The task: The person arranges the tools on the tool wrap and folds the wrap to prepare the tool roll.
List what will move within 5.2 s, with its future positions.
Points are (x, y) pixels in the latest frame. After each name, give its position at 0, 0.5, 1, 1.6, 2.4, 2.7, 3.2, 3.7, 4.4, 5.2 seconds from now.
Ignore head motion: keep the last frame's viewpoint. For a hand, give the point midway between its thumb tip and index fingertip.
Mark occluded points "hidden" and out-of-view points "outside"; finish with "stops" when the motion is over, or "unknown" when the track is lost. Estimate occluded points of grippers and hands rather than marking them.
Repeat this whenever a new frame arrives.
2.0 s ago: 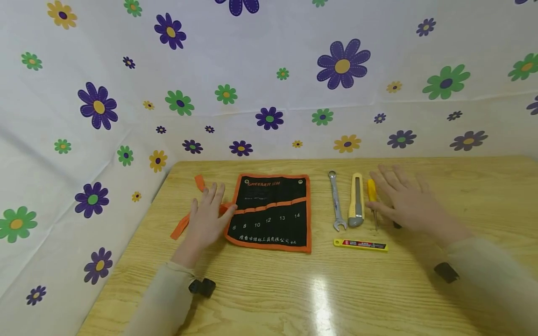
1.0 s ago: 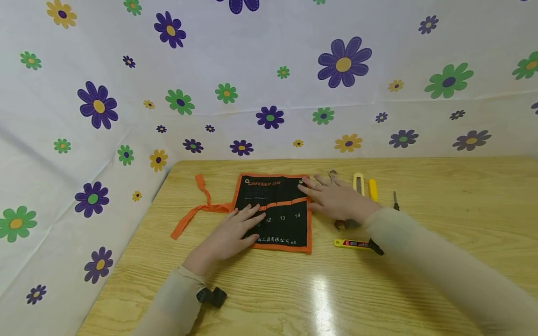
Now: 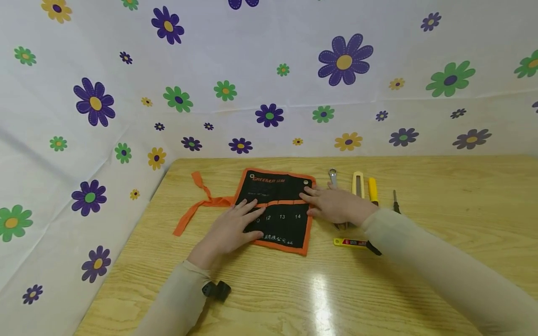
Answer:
left hand: (266, 219) (258, 210) (252, 203) (249, 199) (249, 195) (248, 196) (253, 206) (254, 207) unknown

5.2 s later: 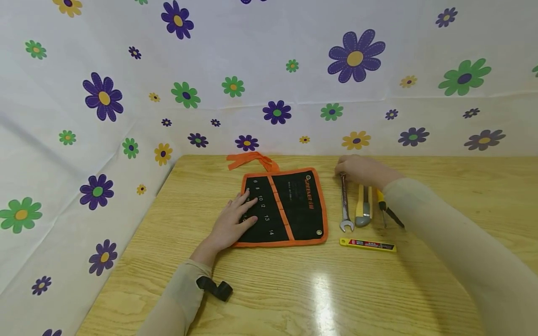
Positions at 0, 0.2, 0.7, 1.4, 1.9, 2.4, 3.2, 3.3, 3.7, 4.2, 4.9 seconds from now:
silver combination wrench: (345, 200) (345, 199) (343, 200) (340, 197) (344, 200) (352, 197) (336, 211) (334, 214) (325, 223) (312, 231) (294, 230)
right hand: (339, 180) (340, 181) (341, 181) (348, 176) (357, 173) (371, 169) (359, 193) (356, 196) (350, 210) (340, 229) (318, 229)

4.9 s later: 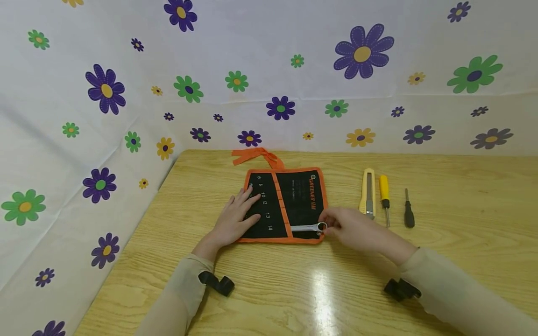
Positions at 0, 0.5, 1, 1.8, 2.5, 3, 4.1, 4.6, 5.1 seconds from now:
yellow and grey utility knife: (367, 195) (367, 195) (367, 195) (367, 195) (367, 198) (370, 199) (363, 196) (334, 208) (319, 214)
right hand: (321, 227) (314, 226) (310, 231) (358, 184) (359, 176) (351, 181) (353, 196) (330, 210) (315, 219)

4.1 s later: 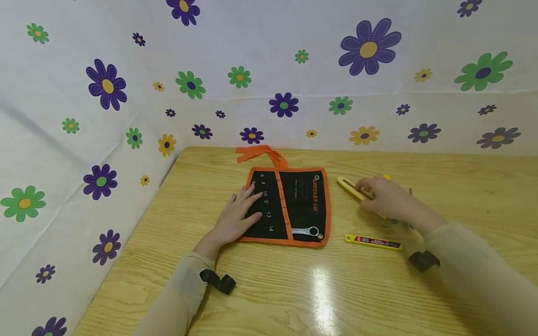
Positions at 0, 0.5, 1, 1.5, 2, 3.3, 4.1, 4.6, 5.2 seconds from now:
yellow and grey utility knife: (367, 196) (337, 207) (322, 213) (312, 214) (309, 214) (302, 214) (296, 215) stops
right hand: (356, 195) (333, 210) (317, 219) (309, 217) (308, 216) (313, 215) (302, 217) (312, 216) (357, 228)

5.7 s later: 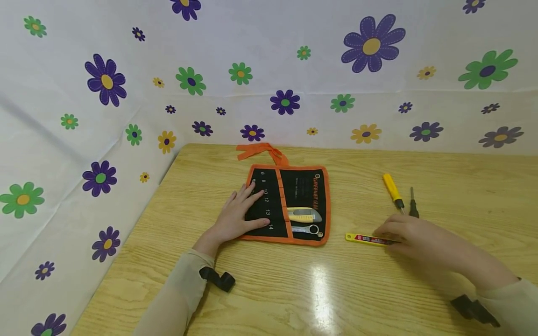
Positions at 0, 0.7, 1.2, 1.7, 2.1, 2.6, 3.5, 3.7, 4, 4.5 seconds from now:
flat yellow blade case: (372, 240) (367, 236) (348, 219) (320, 199) (313, 197) (305, 198) (299, 195) (298, 196) (298, 197) (294, 202)
right hand: (378, 242) (376, 237) (356, 220) (328, 201) (320, 198) (311, 199) (308, 193) (307, 194) (307, 197) (298, 201)

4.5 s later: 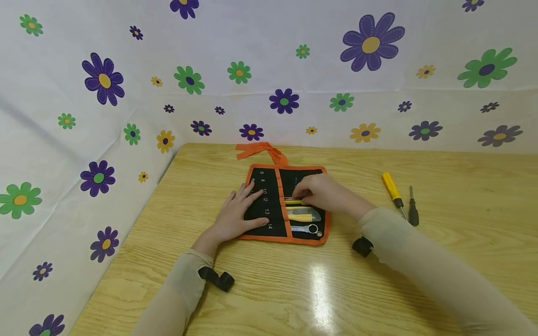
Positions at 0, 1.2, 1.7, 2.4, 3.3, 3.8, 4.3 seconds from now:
yellow-handled screwdriver: (395, 195) (395, 195) (396, 196) (390, 197) (324, 188) (310, 188) (308, 191)
right hand: (297, 200) (319, 195) (376, 185) (384, 195) (321, 189) (307, 189) (307, 190)

